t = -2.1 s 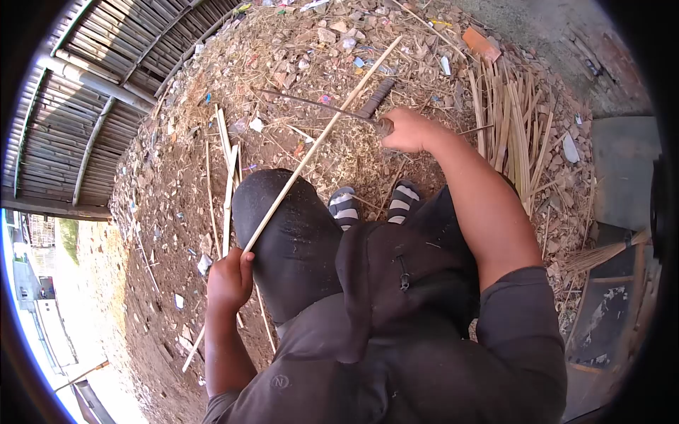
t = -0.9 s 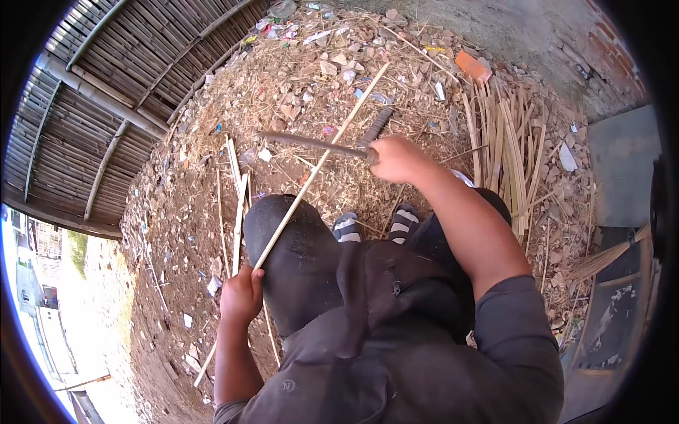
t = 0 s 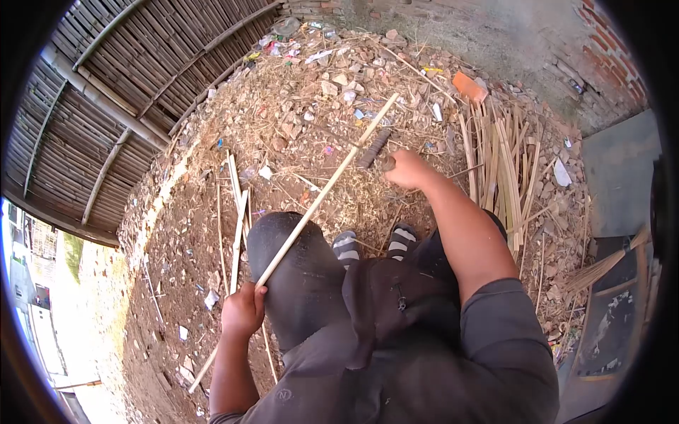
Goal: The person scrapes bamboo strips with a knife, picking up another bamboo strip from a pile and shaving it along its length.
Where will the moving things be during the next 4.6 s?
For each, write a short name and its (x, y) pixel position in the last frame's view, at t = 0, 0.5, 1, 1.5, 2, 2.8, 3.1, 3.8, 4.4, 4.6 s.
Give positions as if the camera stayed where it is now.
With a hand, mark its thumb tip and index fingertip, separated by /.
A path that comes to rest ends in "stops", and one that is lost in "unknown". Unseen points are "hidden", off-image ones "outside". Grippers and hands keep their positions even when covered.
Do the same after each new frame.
long machete knife: (348, 143) (352, 135) (326, 180) (334, 179) (349, 127) (333, 147) (318, 198) (327, 153) (318, 194) (349, 130)
left hand: (260, 288)/(250, 294) (253, 292)/(243, 300) (251, 296)/(242, 303) (249, 298)/(243, 306) (261, 303)/(251, 302) (256, 298)/(253, 308) (258, 297)/(252, 305) (255, 293)/(252, 305) stops
right hand: (386, 176)/(385, 171) (393, 169)/(395, 166) (382, 186)/(378, 178) (389, 179)/(392, 173) (387, 164)/(394, 154) (377, 182)/(377, 172) (375, 197)/(376, 189) (371, 186)/(374, 176) (373, 205)/(371, 190) (390, 173)/(391, 165)

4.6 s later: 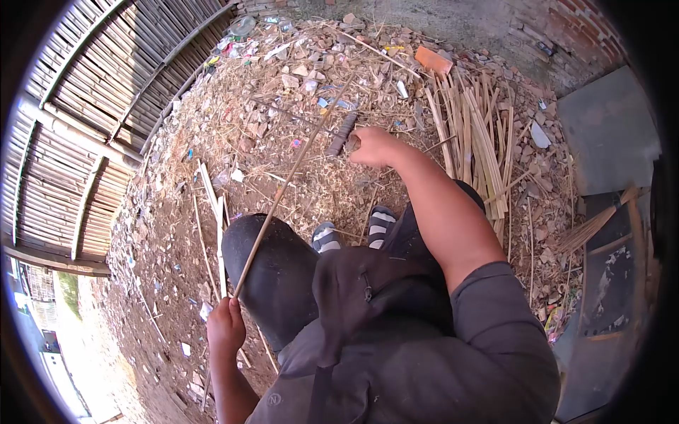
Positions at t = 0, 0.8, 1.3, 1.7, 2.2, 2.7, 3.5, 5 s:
long machete knife: (306, 121) (303, 125) (317, 111) (307, 109) (332, 71) (466, 169) (462, 190) (460, 177)
narrow bamboo strip: (267, 220) (255, 232) (203, 267) (163, 283) (207, 191) stops
left hand: (233, 298)/(233, 312) (233, 298)/(231, 309) (213, 313)/(215, 323) (203, 315)/(190, 315) (256, 320)/(245, 319) (272, 343)/(261, 340) (305, 301)/(296, 294) (309, 294)/(301, 289)
right hand: (353, 158)/(354, 150) (348, 167)/(347, 159) (357, 148)/(360, 136) (347, 152)/(353, 138) (363, 126)/(370, 117) (472, 209)/(478, 209) (458, 228)/(466, 229) (465, 216)/(470, 214)

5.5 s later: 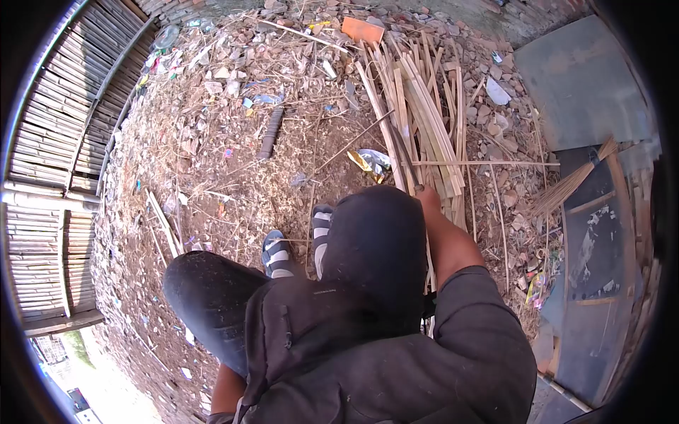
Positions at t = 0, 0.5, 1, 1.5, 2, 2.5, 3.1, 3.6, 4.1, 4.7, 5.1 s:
long machete knife: (404, 154) (400, 143) (392, 128) outside outside (194, 51) (164, 211) (185, 252) (182, 240) (179, 245) (185, 251)
wide flat bamboo strip: (433, 132) (428, 128) (422, 125) (377, 43) (172, 32) (199, 80) (188, 237) (202, 265) (204, 269) (201, 273) (203, 267)
left hand: (269, 305)/(262, 300) (268, 305)/(261, 301) (252, 311)/(246, 307) (134, 267)/(128, 258) (253, 160)/(215, 123) (197, 199)/(211, 200) (198, 346)/(214, 354) (206, 355)/(213, 364) (204, 355)/(212, 362) (207, 361)/(212, 363) (212, 353)/(214, 359)
right hand: (417, 194)/(420, 190) (413, 181)/(417, 175) (408, 167)/(411, 161) (380, 53)/(392, 50) (199, 92)/(220, 77) (213, 136)/(232, 130) (219, 217)/(229, 197) (226, 240)/(228, 225) (228, 225)/(226, 214) (223, 230)/(219, 213) (232, 235)/(227, 222)

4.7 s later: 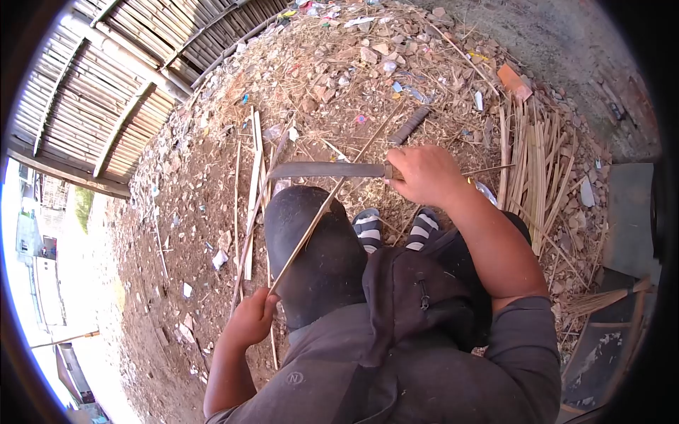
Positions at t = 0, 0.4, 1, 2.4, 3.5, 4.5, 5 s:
long machete knife: (334, 170) (326, 178) (321, 189) (386, 110) (344, 148) (389, 108) (382, 111)
wide flat bamboo strip: (324, 209) (325, 204) (323, 205) (329, 202) (325, 196) (324, 190) (327, 186)
left hand: (274, 297)/(272, 302) (280, 292)/(274, 299) (281, 290)/(272, 295) (274, 281)/(263, 289) (271, 275)/(265, 286) (268, 273)/(264, 284) (265, 271)/(261, 284)
right hand: (394, 182)/(401, 165) (390, 191)/(391, 177) (385, 193)/(386, 184) (422, 148)/(424, 141) (404, 170)/(403, 161) (435, 149)/(432, 140) (430, 148)/(429, 137)

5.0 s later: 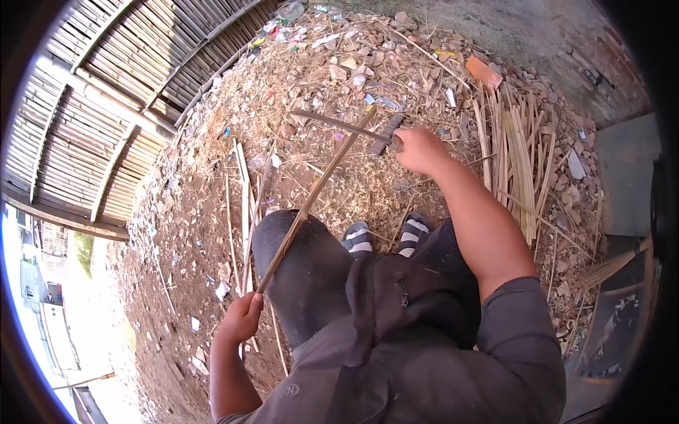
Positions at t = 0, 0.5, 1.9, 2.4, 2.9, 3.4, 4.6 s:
long machete knife: (348, 127) (372, 100) (303, 209) (320, 171) (327, 159) (313, 185) (333, 143)
left hand: (259, 294)/(258, 307) (259, 300)/(259, 318) (275, 294)/(264, 301) (279, 290)/(268, 295) (276, 293)/(263, 299) (273, 294)/(262, 302) (268, 292)/(261, 302)
right hand: (400, 155)/(397, 144) (407, 143)/(413, 131) (364, 196)/(362, 189) (373, 182)/(373, 175) (384, 173)/(381, 166) (378, 186)/(372, 173) (388, 167)/(385, 158)

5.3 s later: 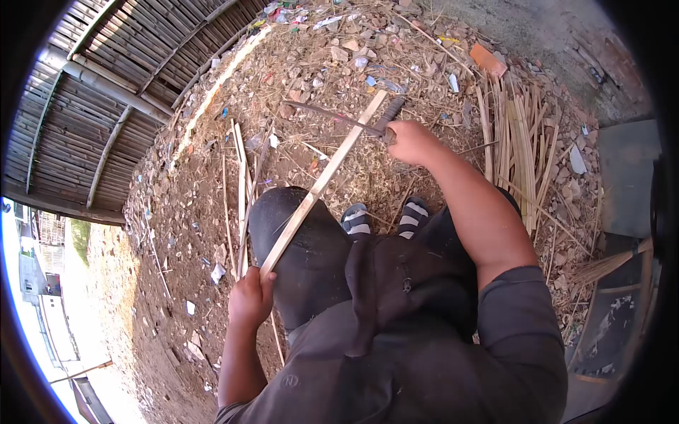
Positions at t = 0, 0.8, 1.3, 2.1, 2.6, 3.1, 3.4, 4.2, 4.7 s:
long machete knife: (342, 118) (326, 138) (321, 144) (322, 133) (326, 149) (342, 118) (324, 167) (326, 170) (349, 114)
wide flat bamboo strip: (316, 191) (314, 185) (308, 190) (311, 188) (316, 189) (309, 192) (311, 193) (304, 195) (300, 198)
left hand: (272, 274)/(259, 281) (274, 277)/(261, 282) (269, 278)/(256, 282) (268, 273)/(252, 279) (268, 277)/(253, 281) (263, 280)/(249, 283) (260, 282)/(246, 285) (252, 288)/(239, 292) (249, 294)/(238, 297)
right hand: (392, 145)/(388, 138) (387, 153)/(383, 146) (379, 157)/(380, 151) (381, 154)/(379, 147) (390, 152)/(387, 144) (397, 144)/(396, 136) (389, 150)/(386, 143) (390, 152)/(388, 143) (403, 138)/(402, 132)

